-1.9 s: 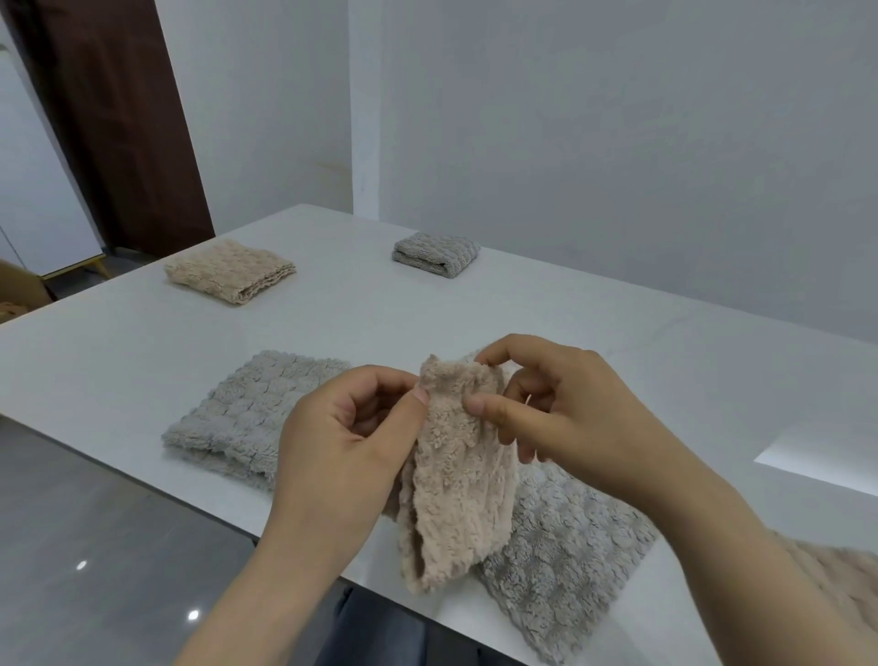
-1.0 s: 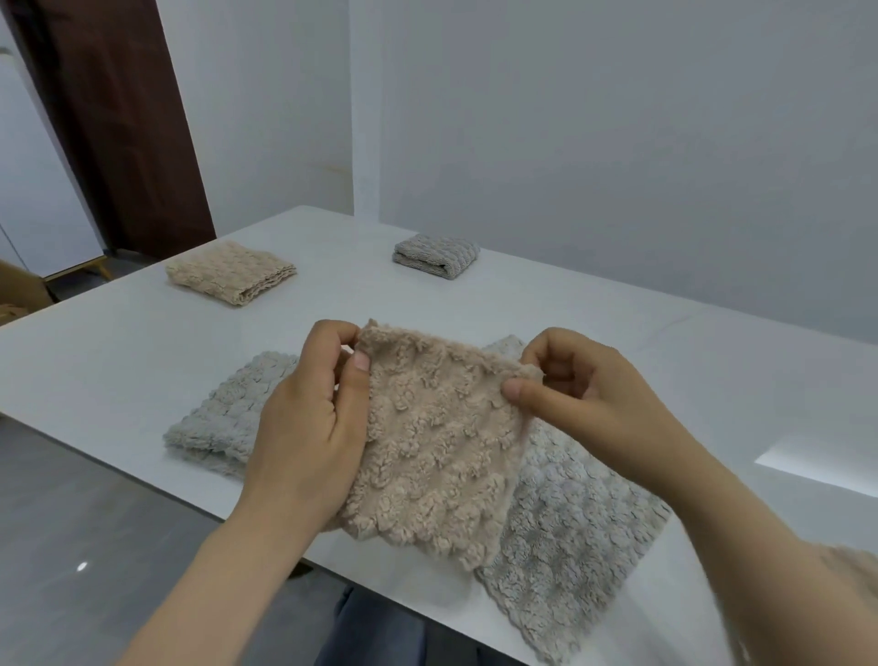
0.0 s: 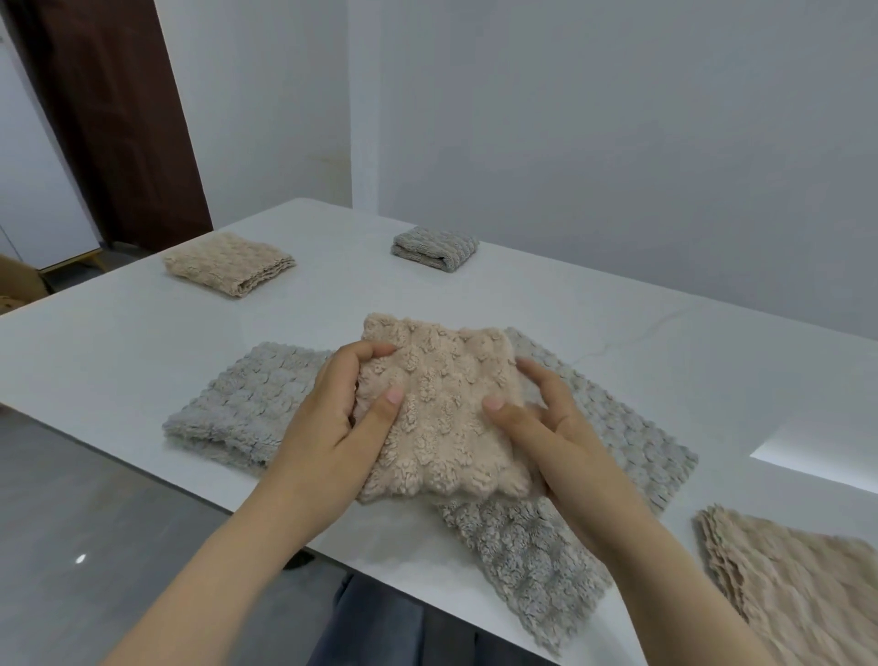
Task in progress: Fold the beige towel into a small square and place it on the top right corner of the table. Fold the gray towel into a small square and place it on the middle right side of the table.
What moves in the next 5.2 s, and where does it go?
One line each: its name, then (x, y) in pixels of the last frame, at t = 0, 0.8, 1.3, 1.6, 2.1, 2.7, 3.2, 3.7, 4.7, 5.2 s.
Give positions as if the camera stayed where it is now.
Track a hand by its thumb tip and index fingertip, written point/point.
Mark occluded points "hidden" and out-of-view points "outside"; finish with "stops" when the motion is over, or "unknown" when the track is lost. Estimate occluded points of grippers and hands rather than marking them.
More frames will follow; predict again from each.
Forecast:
beige towel: (442, 409) (433, 408) (484, 400) (537, 389) (618, 336) (648, 302) stops
left hand: (405, 379)/(403, 342) (396, 389)/(389, 341) (441, 381)/(446, 329) (500, 376)/(510, 350) (600, 337)/(601, 309) (629, 299)/(628, 286) (629, 294)/(628, 284) (615, 312)/(615, 301) (495, 449)/(504, 423) (445, 478)/(458, 448)
right hand: (483, 396)/(501, 350) (515, 449)/(471, 417) (521, 401)/(517, 372) (576, 389)/(557, 363) (636, 350)/(630, 332) (665, 311)/(662, 296) (675, 306)/(675, 287) (661, 326)/(657, 299) (553, 473)/(547, 413) (509, 524)/(503, 457)

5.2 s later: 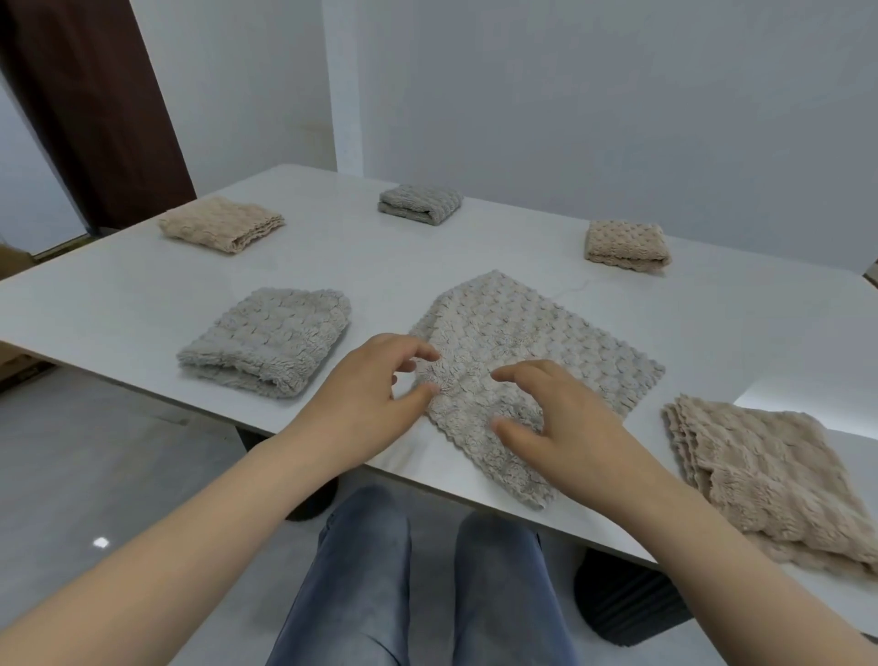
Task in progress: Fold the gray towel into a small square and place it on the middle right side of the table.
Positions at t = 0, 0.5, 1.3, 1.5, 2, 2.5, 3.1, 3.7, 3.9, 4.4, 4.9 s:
gray towel: (514, 360) (514, 360) (514, 330) (519, 330) (517, 365) (510, 370) (497, 378) (496, 385) (494, 383) (491, 382) (476, 367)
left hand: (434, 378)/(445, 354) (436, 385)/(447, 361) (438, 339)/(457, 338) (419, 309)/(439, 312) (426, 241)/(428, 250) (422, 265)/(411, 278) (464, 277)/(456, 270) (475, 293)/(477, 291) (481, 294)/(483, 292) (484, 292)/(484, 289) (444, 258)/(449, 266)
right hand: (491, 411)/(485, 361) (481, 466)/(474, 415) (573, 360)/(561, 348) (606, 322)/(593, 316) (604, 240)/(634, 271) (593, 261)/(597, 270) (548, 275)/(523, 279) (500, 280)/(513, 290) (495, 284)/(508, 294) (491, 286)/(501, 296) (496, 305)/(502, 297)

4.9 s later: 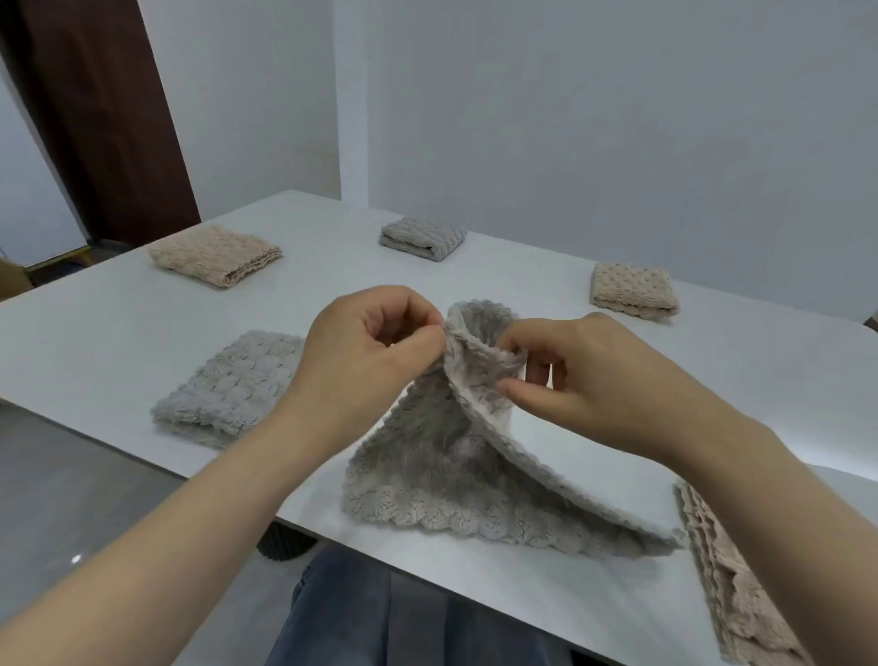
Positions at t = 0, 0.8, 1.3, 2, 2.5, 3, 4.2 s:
gray towel: (473, 446) (438, 359) (427, 388) (429, 339) (425, 309) (415, 316) (486, 405)
left hand: (443, 331)/(448, 339) (356, 193)/(371, 211) (405, 196)/(411, 208) (399, 247)/(408, 261) (397, 211)/(386, 232) (345, 222)/(341, 232) (507, 338)/(473, 302)
right hand: (497, 381)/(504, 372) (532, 245)/(567, 238) (494, 268)/(493, 262) (507, 328)/(510, 307) (476, 430)/(455, 400) (551, 401)/(559, 411) (533, 312)/(541, 313)

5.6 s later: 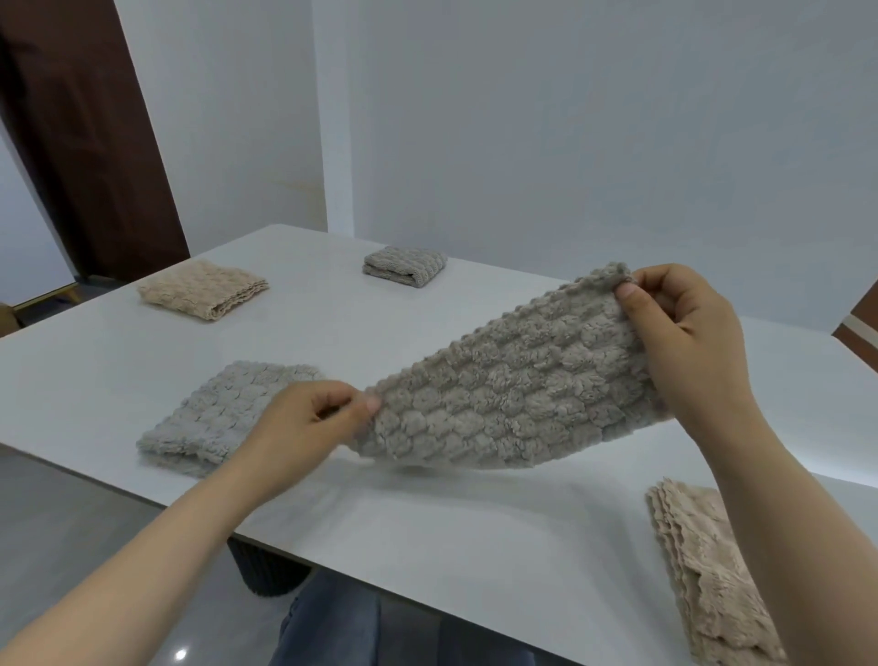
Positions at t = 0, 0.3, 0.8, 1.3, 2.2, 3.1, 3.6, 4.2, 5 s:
gray towel: (514, 384) (493, 440) (487, 449) (462, 449) (463, 464) (436, 418) (479, 446) (513, 430) (722, 419)
left hand: (380, 395)/(355, 435) (370, 385)/(369, 405) (399, 373)/(385, 403) (450, 388)/(442, 381) (476, 410)/(463, 377) (401, 336)/(409, 327) (433, 368)/(422, 338) (480, 389)/(481, 356) (698, 401)/(688, 381)
right hand: (625, 282)/(622, 291) (620, 341)/(615, 348) (583, 360)/(584, 371) (488, 395)/(496, 398) (478, 387)/(485, 385) (495, 422)/(527, 422) (529, 385)/(537, 375) (559, 417)/(572, 392) (759, 417)/(748, 398)

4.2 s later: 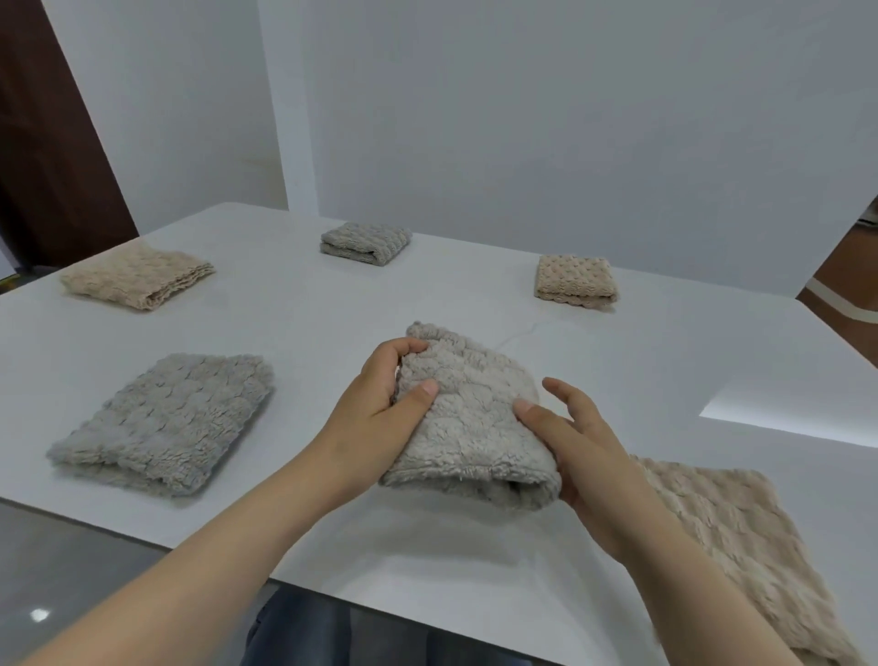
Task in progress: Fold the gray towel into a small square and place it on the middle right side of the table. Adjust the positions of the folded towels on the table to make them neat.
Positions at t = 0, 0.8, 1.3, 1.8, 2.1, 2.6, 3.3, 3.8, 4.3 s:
gray towel: (469, 416) (685, 393) (733, 387) stops
left hand: (431, 375)/(433, 338) (665, 373)/(655, 353) (721, 379)/(707, 357) (688, 368)/(681, 344) (584, 354)/(583, 330) (412, 328)/(417, 304) (354, 246)/(361, 238) (150, 287)/(188, 282) (118, 333)/(147, 320)
right hand: (517, 400)/(534, 372) (726, 387)/(715, 368) (770, 391)/(768, 366) (743, 374)/(736, 348) (654, 362)/(646, 333) (482, 352)/(472, 324) (438, 270)/(430, 257) (264, 296)/(280, 284) (186, 353)/(216, 340)

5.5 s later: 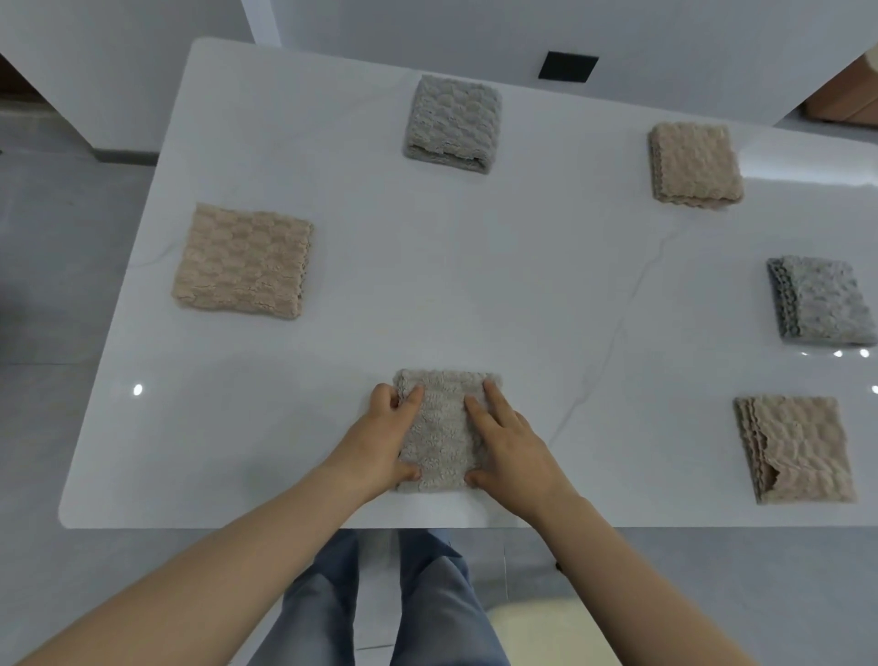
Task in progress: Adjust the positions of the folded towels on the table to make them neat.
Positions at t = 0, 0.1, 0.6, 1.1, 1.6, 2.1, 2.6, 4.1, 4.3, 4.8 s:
gray towel: (444, 430) (452, 424) (478, 413) (477, 414) (488, 413) stops
beige towel: (244, 261) (244, 261) (244, 261) (244, 261) (244, 261) (244, 261) (244, 261) (249, 263) (250, 265) (260, 251)
left hand: (428, 466)/(420, 375) (434, 461)/(426, 371) (463, 449)/(457, 362) (456, 438)/(448, 361) (302, 408)/(314, 359) (231, 361)/(253, 327) (139, 301)/(182, 284) (249, 207)/(271, 200) (252, 212)/(266, 204) (261, 197)/(279, 190)
right hand: (468, 467)/(469, 388) (474, 463)/(475, 384) (503, 451)/(504, 372) (494, 445)/(494, 378) (361, 421)/(373, 375) (301, 386)/(318, 360) (194, 355)/(232, 337) (238, 282)/(262, 317) (246, 287)/(261, 311) (258, 270)/(270, 283)

